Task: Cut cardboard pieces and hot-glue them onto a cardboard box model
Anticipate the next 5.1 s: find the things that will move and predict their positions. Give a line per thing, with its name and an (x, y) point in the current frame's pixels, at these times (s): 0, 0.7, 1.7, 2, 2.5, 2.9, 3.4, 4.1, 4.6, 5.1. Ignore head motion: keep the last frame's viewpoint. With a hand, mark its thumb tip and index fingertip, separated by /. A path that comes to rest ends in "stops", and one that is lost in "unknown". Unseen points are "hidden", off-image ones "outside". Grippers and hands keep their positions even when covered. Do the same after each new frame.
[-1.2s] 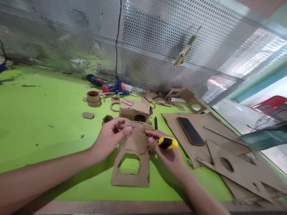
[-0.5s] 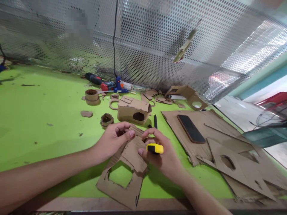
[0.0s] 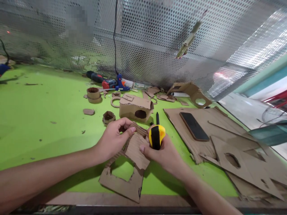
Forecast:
yellow and black utility knife: (157, 137) (158, 138) (169, 132) (161, 134) (188, 136) (180, 153) (187, 163) (165, 179) (164, 136) (147, 162)
cardboard sheet with cut-out holes: (127, 158) (128, 169) (131, 160) (130, 162) (130, 162) (130, 162) (130, 162) (130, 162) (130, 162) (134, 153)
rounded flat cardboard cut-out: (138, 150) (141, 159) (150, 138) (142, 143) (136, 139) (137, 139) (136, 137) (141, 143) (127, 128) (121, 119)
left hand: (136, 128)/(136, 130) (143, 135)/(137, 141) (132, 129)/(135, 122) (143, 139)/(143, 140) (136, 134)/(133, 138) (138, 134)/(137, 132) (135, 136)/(139, 127) (136, 144)/(144, 141) (128, 120)/(126, 115) (117, 112)/(115, 109)
right hand: (141, 147)/(149, 140) (142, 157)/(150, 143) (151, 137)/(154, 128) (143, 142)/(149, 137) (176, 126)/(167, 133) (161, 148)/(155, 139) (165, 141)/(160, 141) (152, 152)/(149, 154) (165, 138)/(159, 132) (150, 160)/(141, 158)

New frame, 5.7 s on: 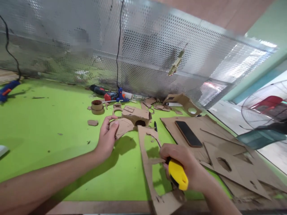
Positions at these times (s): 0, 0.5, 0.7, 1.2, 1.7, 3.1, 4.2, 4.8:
yellow and black utility knife: (176, 171) (186, 134) (172, 135) (153, 158) (162, 156) (178, 157) (200, 140) (164, 109)
cardboard sheet with cut-out holes: (157, 162) (173, 134) (159, 126) (145, 145) (144, 145) (151, 144) (190, 107) (157, 102)
rounded flat cardboard cut-out: (122, 127) (133, 140) (136, 150) (139, 153) hidden hidden (139, 152) (137, 152)
left hand: (119, 121)/(117, 120) (132, 137)/(134, 134) (134, 146)/(140, 140) (139, 141)/(138, 142) (129, 135)/(133, 135) (140, 142)/(136, 147) (135, 146)/(141, 146) (134, 147)/(140, 143)
right hand: (164, 163)/(167, 166) (175, 128)/(172, 121) (164, 132)/(159, 125) (151, 151)/(143, 144) (155, 150)/(155, 132) (163, 143)/(162, 135) (185, 128)/(195, 114) (157, 105)/(158, 102)

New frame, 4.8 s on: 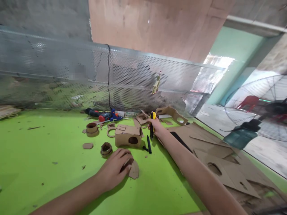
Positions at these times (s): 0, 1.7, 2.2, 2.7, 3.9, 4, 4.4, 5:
yellow and black utility knife: (152, 122) hidden outside (169, 163) (157, 155) (158, 159) (155, 173) (153, 176)
rounded flat cardboard cut-out: (132, 169) (132, 169) (130, 170) (127, 161) (131, 161) stops
left hand: (128, 164)/(134, 159) (128, 161)/(132, 157) (131, 160)/(132, 150) (127, 159)/(128, 147) (126, 161)/(132, 156) (120, 158)/(121, 159) (92, 136)/(86, 140) (80, 132)/(85, 127)

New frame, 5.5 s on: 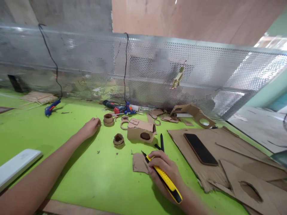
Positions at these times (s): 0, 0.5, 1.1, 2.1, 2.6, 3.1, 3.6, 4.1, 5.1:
yellow and black utility knife: (163, 177) (156, 175) (138, 176) (128, 172) (124, 170) (135, 164) (145, 169) (166, 153) (163, 150)
rounded flat cardboard cut-out: (141, 163) (141, 163) (141, 163) (141, 163) (141, 163) (141, 163) (142, 157) (142, 154) (143, 159)
left hand: (99, 124)/(100, 125) (101, 117)/(95, 125) (144, 185)/(137, 192) (144, 178)/(152, 171) (135, 162)/(136, 152) (137, 145)/(134, 136) (139, 146)/(133, 134) (136, 153)/(139, 152) (135, 158)/(140, 152)
right hand: (152, 167)/(149, 169) (153, 166)/(146, 166) (137, 172)/(131, 165) unknown

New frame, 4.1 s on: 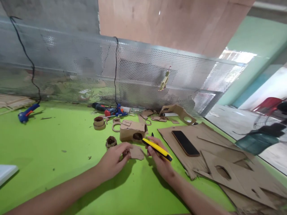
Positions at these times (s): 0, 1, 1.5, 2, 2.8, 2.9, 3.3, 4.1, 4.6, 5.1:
yellow and black utility knife: (157, 149) (154, 147) (157, 153) (162, 158) (159, 167) (157, 168) (155, 173) (154, 174) (158, 170) (156, 159)
rounded flat cardboard cut-out: (136, 153) (136, 159) (133, 155) (135, 165) (136, 165) (136, 163) (137, 150) (136, 152) (136, 153) (135, 165)
left hand: (129, 154)/(133, 152) (128, 159)/(133, 152) (131, 155)/(132, 157) (134, 166)/(136, 158) (133, 159)/(135, 153) (133, 158)/(135, 154) (132, 152)/(132, 152) (130, 152)/(131, 155) (131, 153)/(131, 157) (131, 157)/(130, 157)
right hand: (147, 147)/(144, 141) (146, 145)/(145, 145) (153, 147)/(147, 149) (148, 153)/(143, 154) (144, 163)/(140, 160) (143, 167)/(139, 161) (143, 170)/(138, 160) (140, 172)/(137, 162) (144, 165)/(141, 161) (143, 158)/(139, 157)

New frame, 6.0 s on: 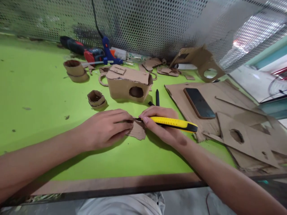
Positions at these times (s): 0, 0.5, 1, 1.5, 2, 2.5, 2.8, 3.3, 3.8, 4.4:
yellow and black utility knife: (169, 122) (174, 122) (171, 127) (178, 136) (169, 134) (167, 132) (173, 142) (171, 134) (179, 141) (168, 132)
left hand: (129, 130)/(135, 130) (130, 130)/(134, 127) (134, 133)/(137, 128) stops
right hand: (142, 118)/(141, 121) (146, 115)/(151, 124) (147, 117)/(151, 127) (153, 119)/(154, 131) (148, 119)/(147, 127) (147, 119)/(149, 129) (150, 125)/(155, 137) (147, 123)/(148, 131) (153, 125)/(157, 135) (145, 121)/(145, 128)

